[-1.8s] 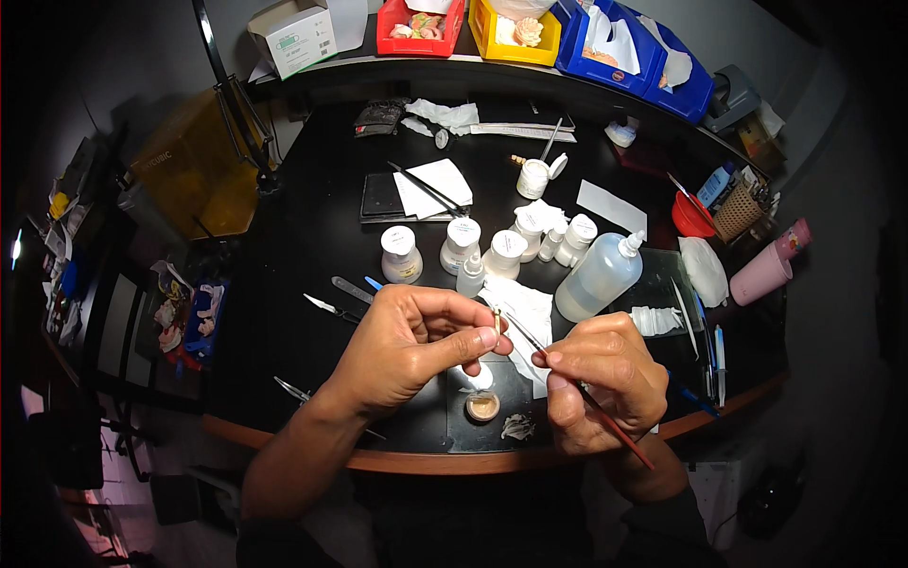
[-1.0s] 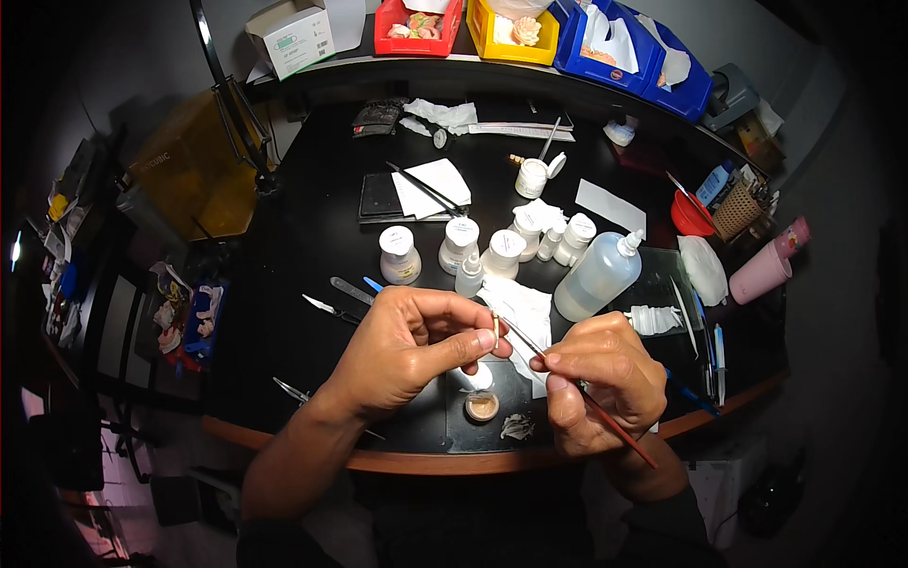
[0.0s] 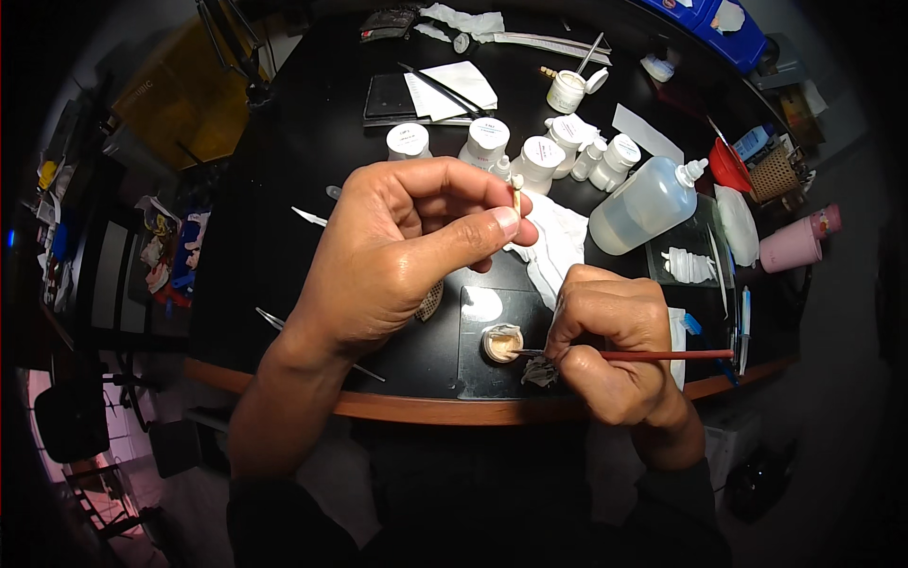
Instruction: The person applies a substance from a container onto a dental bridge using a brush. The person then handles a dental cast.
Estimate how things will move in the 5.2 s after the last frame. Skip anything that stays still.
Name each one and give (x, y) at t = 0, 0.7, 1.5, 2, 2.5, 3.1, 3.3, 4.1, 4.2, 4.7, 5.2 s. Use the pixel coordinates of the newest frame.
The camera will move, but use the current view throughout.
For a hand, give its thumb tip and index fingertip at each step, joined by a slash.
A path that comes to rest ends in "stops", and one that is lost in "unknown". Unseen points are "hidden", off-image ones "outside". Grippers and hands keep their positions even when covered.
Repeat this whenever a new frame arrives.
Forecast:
red-handled fine brush: (624, 355) (596, 359) (672, 351) (647, 340) (642, 336) (640, 336) (649, 341) (649, 338) (654, 341) (639, 329) (636, 334)
small white dental piece on a stick: (518, 196) (526, 203) (527, 221) (533, 239) (534, 242) (534, 243) (532, 243) (533, 245) (535, 244) (529, 233) (531, 234)
left hand: (512, 216)/(512, 209) (521, 225)/(521, 217) (526, 238)/(527, 238) (529, 256)/(534, 251) (531, 259)/(535, 258) (530, 258)/(535, 256) (527, 258)/(533, 252) (525, 257)/(532, 250) (528, 257)/(534, 251) (514, 241)/(528, 239) (517, 241)/(533, 242)
right hand: (567, 348)/(574, 349) (547, 346)/(555, 350) (635, 340)/(629, 331) (610, 314)/(624, 297) (607, 308)/(617, 295) (609, 313)/(617, 298) (617, 314)/(623, 300) (618, 312)/(621, 297) (620, 313)/(626, 298) (596, 305)/(615, 289) (598, 312)/(613, 295)

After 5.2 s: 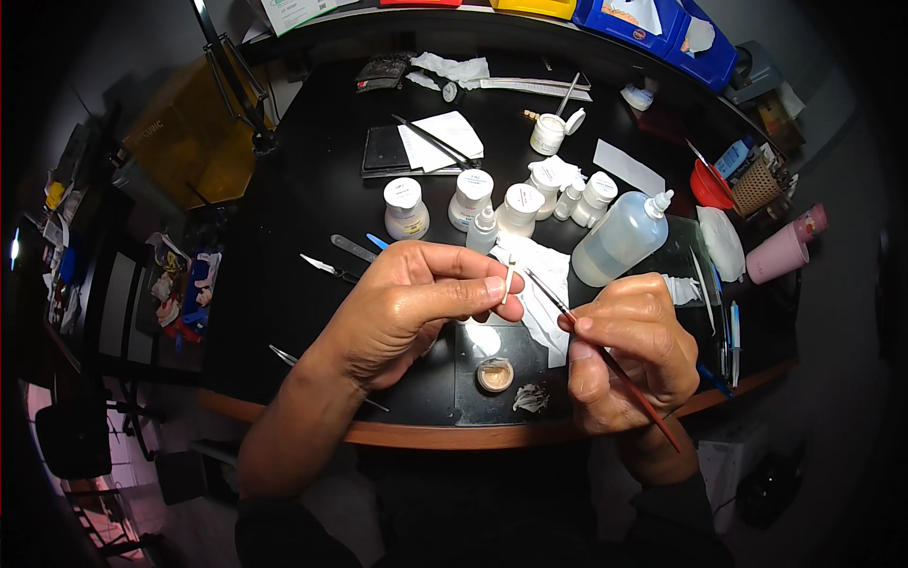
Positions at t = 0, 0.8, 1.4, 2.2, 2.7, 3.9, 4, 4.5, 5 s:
red-handled fine brush: (606, 356) (608, 356) (614, 367) (609, 359) (621, 366) (616, 367) (621, 372) (617, 370) (622, 376)
left hand: (496, 283)/(512, 282) (502, 287)/(514, 286) (500, 291)/(512, 289) (500, 290)/(513, 288) (501, 292)/(511, 288) (501, 298)/(512, 294) stops
right hand: (572, 339)/(580, 323) (578, 342)/(586, 325) (583, 348)/(589, 332) (580, 345)/(585, 330) (587, 346)/(595, 331) (586, 349)/(592, 335) (589, 351)/(595, 336) (587, 350)/(590, 339) (591, 356)/(597, 342)

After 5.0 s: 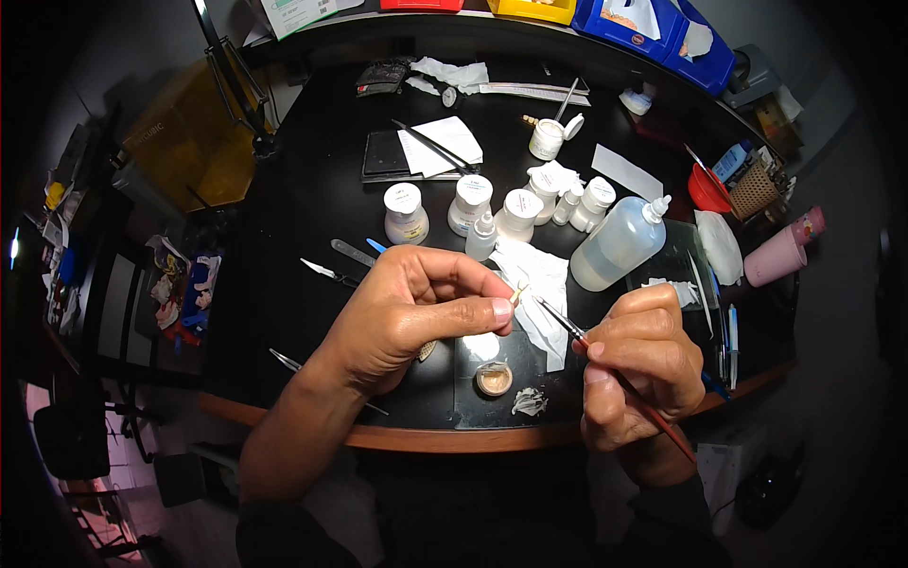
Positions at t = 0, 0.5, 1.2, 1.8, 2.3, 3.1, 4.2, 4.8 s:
red-handled fine brush: (620, 379) (614, 376) (618, 377) (623, 384) (624, 379) (625, 381) (623, 386) (585, 383)
small white dental piece on a stick: (518, 293) (518, 291) (517, 292) (520, 294) (519, 293) (520, 289) (516, 285) (513, 261)
left hand: (500, 308)/(504, 299) (500, 309)/(504, 297) (500, 312)/(503, 296) (505, 314)/(502, 296) (503, 316)/(502, 298) (507, 315)/(500, 293) (503, 311)/(492, 286) (505, 294)/(485, 263)
right hand: (589, 360)/(595, 346) (583, 356)/(588, 342) (590, 360)/(595, 346) (590, 364)/(596, 352) (592, 357)/(597, 348) (593, 359)/(599, 347) (591, 363)/(595, 353) (539, 379)/(543, 376)

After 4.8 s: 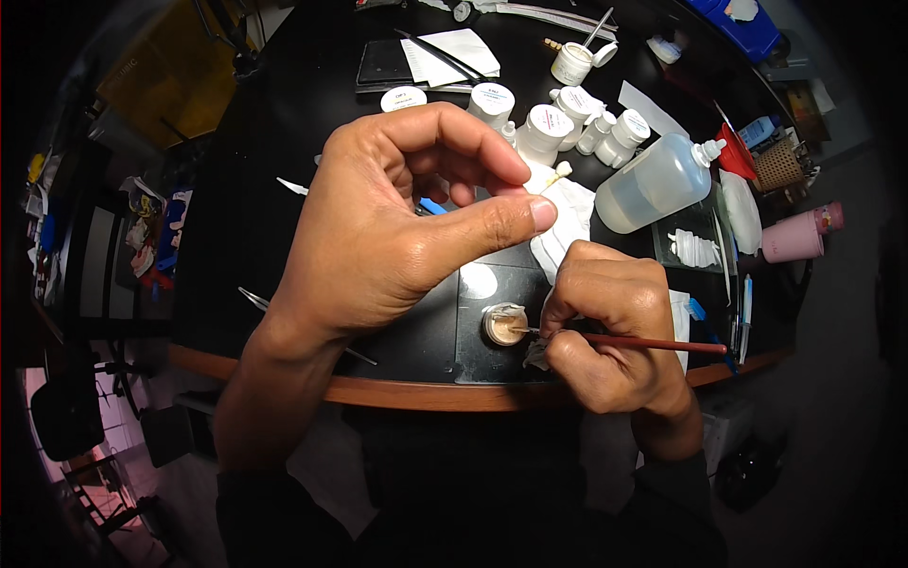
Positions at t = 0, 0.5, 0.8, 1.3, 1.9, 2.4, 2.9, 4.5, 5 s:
red-handled fine brush: (619, 341) (619, 337) (684, 350) (660, 324) (665, 332) (665, 334) (664, 324) stops
small white dental piece on a stick: (553, 177) (557, 182) (547, 202) (549, 216) (547, 216) (547, 216) (550, 216) (559, 213) (559, 209)
left hand: (540, 219)/(516, 176) (542, 221)/(523, 180) (539, 236)/(516, 202) (544, 250)/(519, 209) (544, 255)/(516, 209) (543, 256)/(515, 210) (543, 255)/(515, 209) (551, 243)/(525, 211) (547, 240)/(525, 210)
right hand: (564, 331)/(569, 328) (564, 327)/(572, 326) (642, 331)/(648, 315) (623, 294)/(637, 281) (625, 299)/(641, 283) (626, 301)/(642, 289) (633, 298)/(649, 281) stops

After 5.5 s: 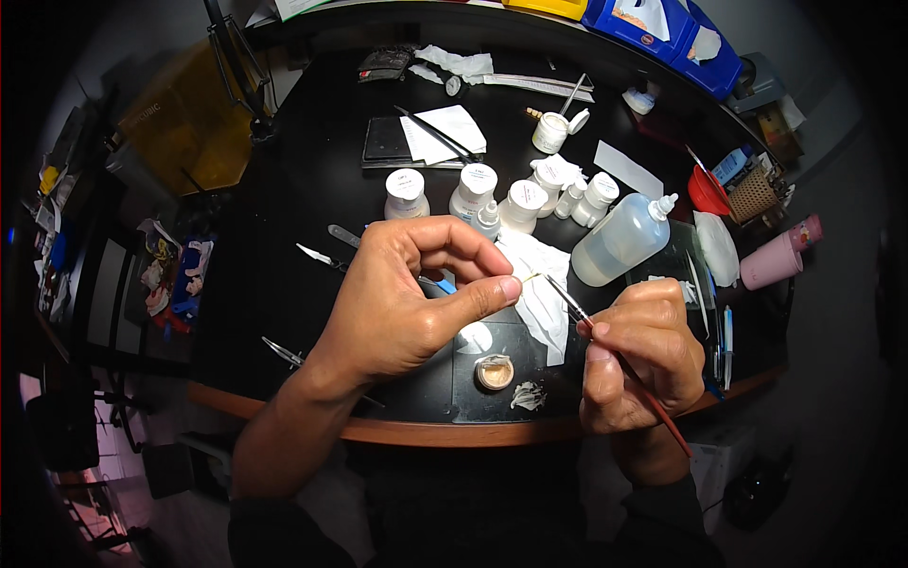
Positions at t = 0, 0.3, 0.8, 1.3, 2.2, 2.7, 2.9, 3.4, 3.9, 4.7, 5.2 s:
red-handled fine brush: (621, 362) (623, 367) (622, 367) (624, 366) (651, 352) (591, 369) (584, 370) (646, 357) (628, 361) (622, 358) (646, 373)
small white dental piece on a stick: (531, 277) (531, 275) (529, 276) (526, 274) (515, 252) (518, 252) (519, 254) (522, 276) (526, 285) stops
left hand: (513, 293)/(502, 275) (511, 290)/(502, 275) (510, 282)/(506, 267) (507, 274)/(505, 262) (495, 252)/(493, 240) (496, 254)/(493, 237) (497, 256)/(494, 238) (504, 273)/(496, 257) (512, 286)/(498, 262) stops
right hand: (592, 340)/(599, 328) (591, 342)/(598, 330) (592, 342)/(599, 330) (592, 343)/(601, 332) (613, 346)/(614, 343) (540, 372)/(547, 370) (534, 372)/(542, 370) (614, 352)/(612, 344) (598, 339)/(601, 330) (595, 340)/(600, 330) (612, 357)/(615, 341)

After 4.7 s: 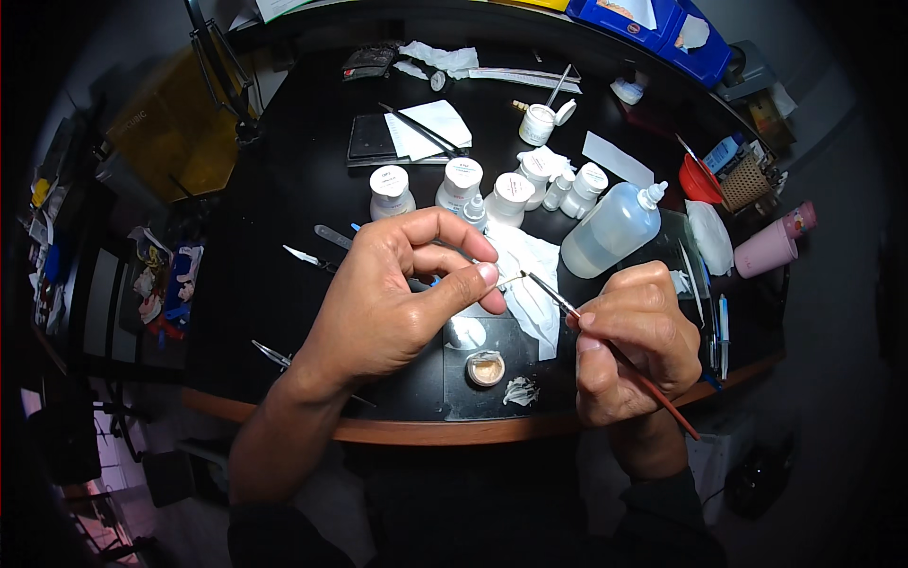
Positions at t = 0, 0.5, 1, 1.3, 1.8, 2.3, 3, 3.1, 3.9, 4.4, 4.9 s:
red-handled fine brush: (614, 351) (640, 365) (630, 353) (643, 346) (646, 344) (645, 348) (639, 352) (641, 349) (640, 345) (639, 347) (647, 344)
small white dental piece on a stick: (512, 278) (515, 283) (519, 298) (523, 301) (525, 308) (527, 311) (524, 313) stops
left hand: (495, 274)/(487, 262) (498, 280)/(485, 257) (501, 299)/(489, 265) (505, 310)/(491, 268) (506, 317)/(492, 276) (507, 324)/(494, 276) (505, 328)/(494, 275) (504, 328)/(492, 276) (504, 331)/(493, 277) (508, 336)/(495, 279) (507, 339)/(495, 282)
right hand: (586, 333)/(590, 323) (604, 350)/(606, 334) (599, 347)/(601, 331) (613, 344)/(613, 326) (620, 346)/(619, 331) (614, 349)/(614, 334) (609, 351)/(609, 336) (609, 351)/(609, 335) (612, 344)/(609, 333) stops

